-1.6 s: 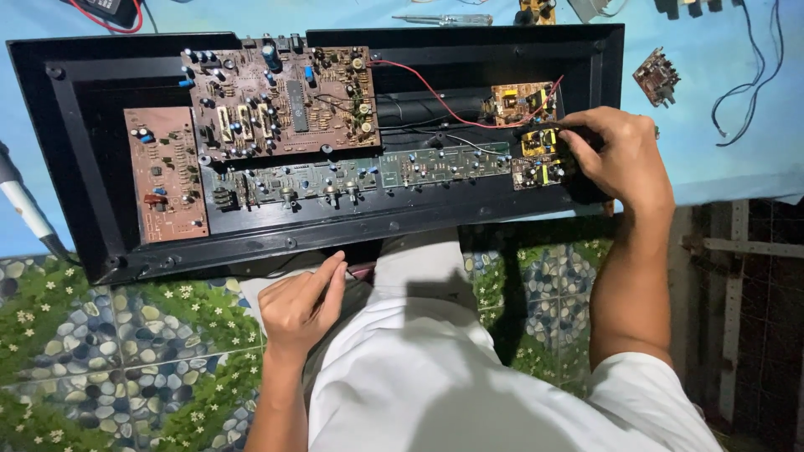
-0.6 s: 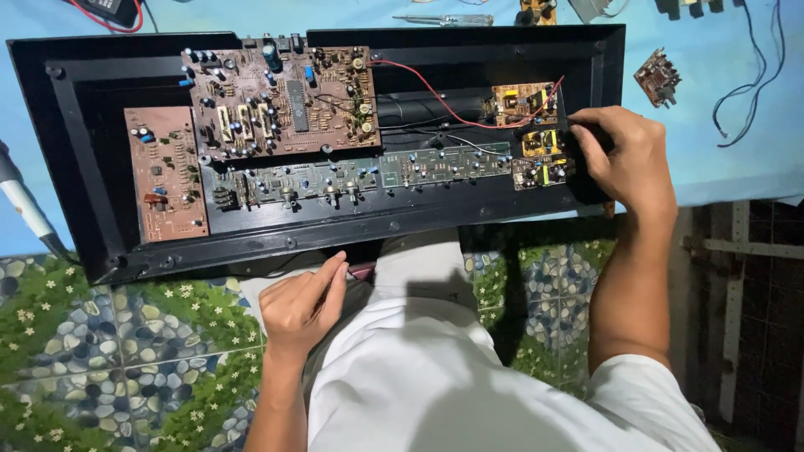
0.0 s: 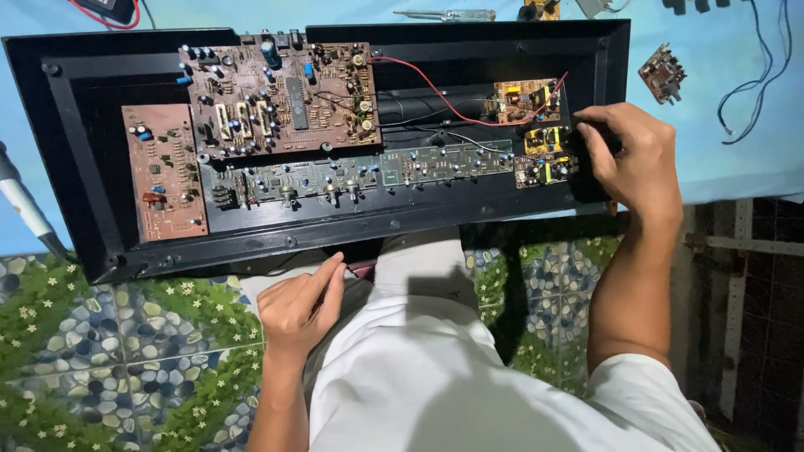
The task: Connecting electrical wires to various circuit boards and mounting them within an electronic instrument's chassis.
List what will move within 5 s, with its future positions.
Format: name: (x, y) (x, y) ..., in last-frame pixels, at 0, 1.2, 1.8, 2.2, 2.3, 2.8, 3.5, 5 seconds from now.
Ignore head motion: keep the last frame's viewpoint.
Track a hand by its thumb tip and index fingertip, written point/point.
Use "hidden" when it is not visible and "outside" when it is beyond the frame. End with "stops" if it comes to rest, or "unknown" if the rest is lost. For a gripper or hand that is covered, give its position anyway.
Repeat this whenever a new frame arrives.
thin black wire: (490, 124) (484, 126) (485, 128) (485, 128) (485, 128) (483, 128) (479, 135) (453, 146)
left hand: (332, 261)/(335, 254) (332, 262)/(335, 256) (331, 263)/(334, 257) (331, 263)/(334, 257) (331, 263)/(335, 257) (338, 265)/(341, 258) (474, 218)/(479, 193) (512, 197)/(521, 184)
right hand: (587, 129)/(584, 111) (573, 134)/(572, 121) (576, 142)/(579, 127) (581, 133)/(587, 122) (581, 133)/(586, 122) (574, 134)/(579, 124) (569, 167)/(585, 151) (528, 201)/(530, 195)

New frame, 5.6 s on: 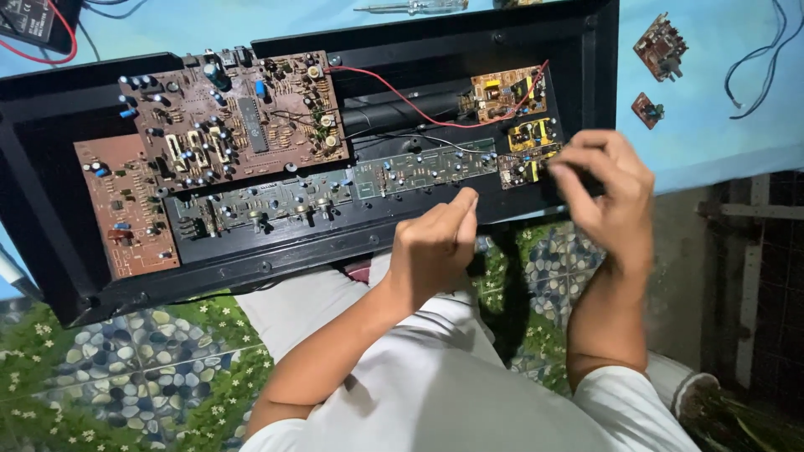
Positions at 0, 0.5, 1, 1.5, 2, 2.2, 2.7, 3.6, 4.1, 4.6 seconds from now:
thin black wire: (450, 133) (452, 115) (446, 105) (444, 103) (444, 104) (443, 103) (442, 93) (430, 73) stops
left hand: (468, 202)/(478, 185) (515, 187)/(512, 158) (558, 178)/(523, 133) (564, 178)/(522, 133) (569, 175)/(521, 134) (565, 174)/(519, 136) (564, 171)/(519, 134) (494, 267)/(486, 233) (401, 279)/(396, 265) (378, 275)/(375, 266)
right hand: (557, 163)/(556, 159) (569, 134)/(567, 118) (563, 120)/(555, 121) (555, 119)/(548, 121) (551, 115)/(548, 120) (552, 117)/(549, 120) (552, 116)/(550, 116) (569, 127)/(569, 104) (551, 124)/(548, 109) (552, 123)/(552, 113)

